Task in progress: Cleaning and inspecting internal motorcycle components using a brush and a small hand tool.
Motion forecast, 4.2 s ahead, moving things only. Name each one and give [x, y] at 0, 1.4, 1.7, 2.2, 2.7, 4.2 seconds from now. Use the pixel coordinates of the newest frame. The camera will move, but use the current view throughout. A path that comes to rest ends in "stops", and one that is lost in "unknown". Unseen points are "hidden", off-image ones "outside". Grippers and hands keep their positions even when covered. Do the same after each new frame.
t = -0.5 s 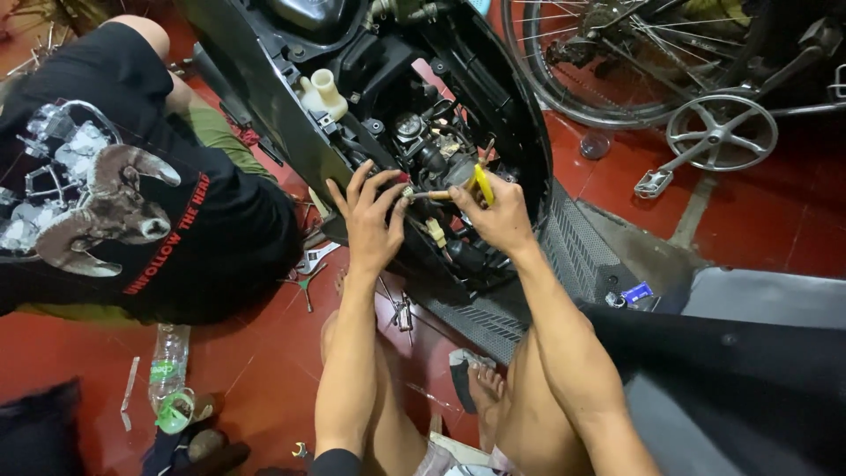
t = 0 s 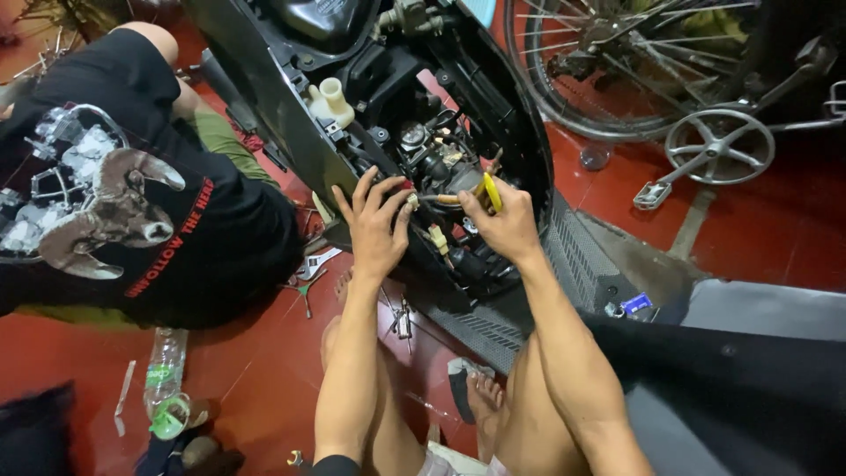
yellow hand tool: [492, 192] [489, 190] [491, 184] [490, 187] [493, 185] [504, 176]
thin tan-handled brush: [449, 198] [448, 197] [449, 196] [450, 200] [453, 203] [465, 192]

